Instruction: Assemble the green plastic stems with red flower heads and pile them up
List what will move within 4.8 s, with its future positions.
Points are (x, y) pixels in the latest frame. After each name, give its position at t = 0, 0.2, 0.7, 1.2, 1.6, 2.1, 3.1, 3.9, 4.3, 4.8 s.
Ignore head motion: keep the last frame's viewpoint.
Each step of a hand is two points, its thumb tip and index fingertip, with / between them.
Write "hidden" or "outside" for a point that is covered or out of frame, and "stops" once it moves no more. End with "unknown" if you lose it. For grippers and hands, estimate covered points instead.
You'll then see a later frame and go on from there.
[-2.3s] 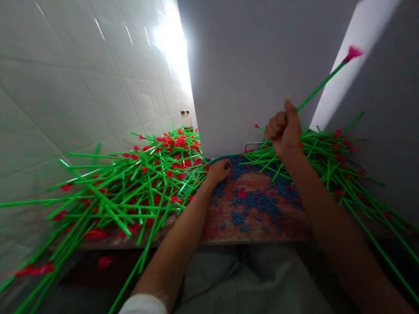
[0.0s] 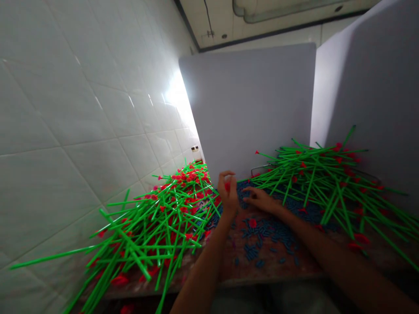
green stem with red flower head: (230, 188) (221, 190) (228, 191) (227, 187) (229, 188) (233, 192) (233, 187) stops
left hand: (235, 179)/(235, 176) (205, 178)/(206, 178) (194, 189)/(196, 197) (199, 182)/(206, 186) (215, 181)/(206, 178) (244, 189)/(242, 192) (243, 187)/(244, 186) stops
right hand: (245, 200)/(242, 193) (249, 197)/(248, 189) (249, 189)/(249, 189) (253, 183)/(255, 190) (254, 182)/(254, 188) (250, 200)/(250, 198) (252, 185)/(251, 184) stops

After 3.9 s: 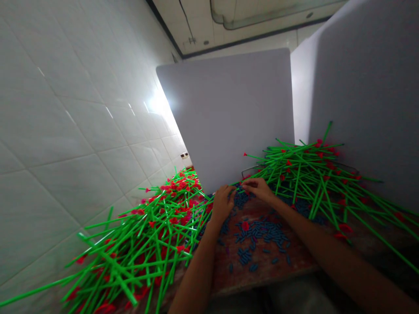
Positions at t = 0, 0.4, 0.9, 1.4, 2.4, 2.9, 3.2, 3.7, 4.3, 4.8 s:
green stem with red flower head: (225, 191) (225, 192) (225, 192) (224, 195) (217, 180) (235, 178) (239, 179) (222, 185) (272, 139) hidden
left hand: (235, 192)/(237, 191) (236, 192)/(238, 191) (236, 192)/(237, 191) (240, 197)/(242, 195) (225, 183)/(225, 185) (241, 189)/(243, 192) (244, 190)/(245, 196) (233, 191)/(232, 198) (218, 187)/(222, 196) (217, 202)/(220, 202)
right hand: (242, 187)/(241, 187) (241, 190)/(241, 189) (241, 190)/(241, 189) (242, 196)/(240, 191) (240, 199)/(238, 197) (239, 201)/(239, 200) (242, 203)/(244, 200) (237, 206)/(238, 204) (259, 165)/(251, 169) (239, 196)/(239, 199)

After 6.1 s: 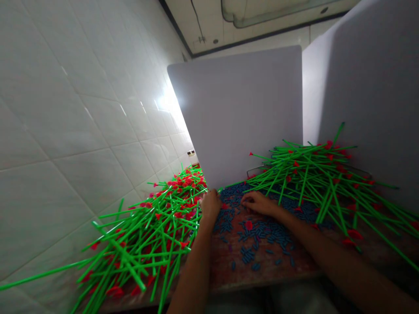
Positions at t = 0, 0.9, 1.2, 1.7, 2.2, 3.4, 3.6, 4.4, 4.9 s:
green stem with red flower head: hidden (229, 191) (231, 191) (231, 191) (234, 195) (233, 190) (233, 189) (236, 182) (226, 185)
left hand: (218, 195)/(218, 197) (239, 189)/(238, 191) (241, 190)/(240, 192) (242, 191)/(241, 192) (243, 193)/(242, 194) (243, 193)/(245, 195) (244, 193)/(246, 195) (230, 184)/(227, 185) (208, 176)/(188, 174)
right hand: (244, 205)/(242, 206) (250, 184)/(249, 185) (251, 180)/(249, 181) (251, 182)/(249, 183) (251, 186)/(250, 185) (255, 183)/(249, 184) (256, 183)/(250, 185) (263, 170)/(268, 181) (246, 191)/(246, 192)

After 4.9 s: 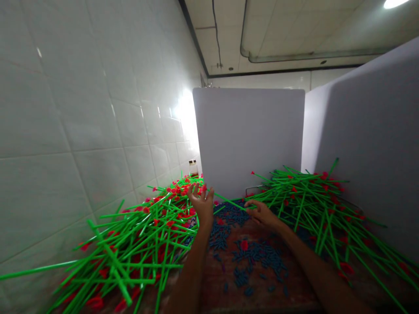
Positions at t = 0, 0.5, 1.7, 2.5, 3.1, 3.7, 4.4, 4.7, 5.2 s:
green stem with red flower head: (227, 200) (242, 201) (248, 199) (262, 178) hidden hidden hidden hidden hidden
bare green stem: hidden hidden hidden hidden hidden (230, 203) (240, 189) (236, 187) (239, 201)
left hand: (212, 189)/(194, 184) (245, 196)/(248, 199) (245, 203)/(248, 209) (228, 214)/(227, 215) (220, 209)/(219, 204) (239, 207)/(240, 202) (242, 208)/(242, 206) (237, 206)/(235, 192) (241, 203)/(237, 211)
right hand: (246, 209)/(245, 209) (241, 222)/(239, 224) (243, 214)/(250, 222) (256, 187)/(255, 193) (252, 210)/(250, 207) (248, 215)/(245, 212) (247, 216)/(242, 206) (250, 212)/(246, 199) (242, 227)/(241, 226)

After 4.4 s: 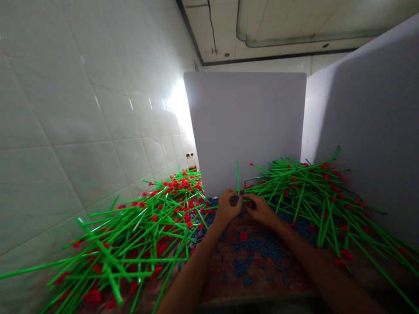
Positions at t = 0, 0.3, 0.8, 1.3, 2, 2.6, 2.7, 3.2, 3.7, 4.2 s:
bare green stem: (238, 181) (234, 179) (238, 193) (243, 209) stops
left hand: (240, 199)/(241, 198) (235, 198)/(233, 184) (239, 195)/(236, 202) (233, 192)/(230, 201) stops
right hand: (246, 208)/(241, 198) (249, 204)/(244, 191) (242, 218)/(240, 217) (262, 185)/(259, 183) (260, 188)/(258, 187) (259, 188)/(259, 187) (259, 188)/(258, 187) (260, 190)/(258, 190) (262, 191)/(256, 191) (263, 191)/(256, 190)

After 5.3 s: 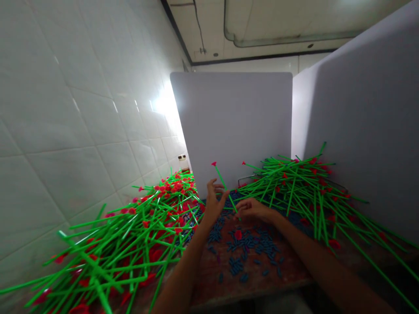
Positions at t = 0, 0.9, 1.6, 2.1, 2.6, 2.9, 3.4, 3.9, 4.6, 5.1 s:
bare green stem: (236, 207) (236, 207) (236, 207) (236, 207) (236, 209) (233, 195) (232, 190) (229, 193) (229, 194) (232, 190)
green stem with red flower head: (226, 189) (238, 189) (243, 170) hidden hidden hidden hidden hidden hidden hidden
left hand: (228, 190)/(220, 179) (242, 200)/(238, 208) (217, 190)/(219, 199) (222, 209)/(226, 205) (225, 209)/(225, 208) (223, 199)/(225, 200) (224, 196)/(220, 202) stops
right hand: (239, 215)/(236, 212) (238, 217)/(243, 217) (244, 193)/(240, 191) (247, 194)/(246, 196) (247, 196)/(247, 198) (247, 194)/(247, 196) (238, 213)/(238, 213) (242, 211)/(242, 210) (247, 208)/(247, 208) (244, 200)/(247, 204)

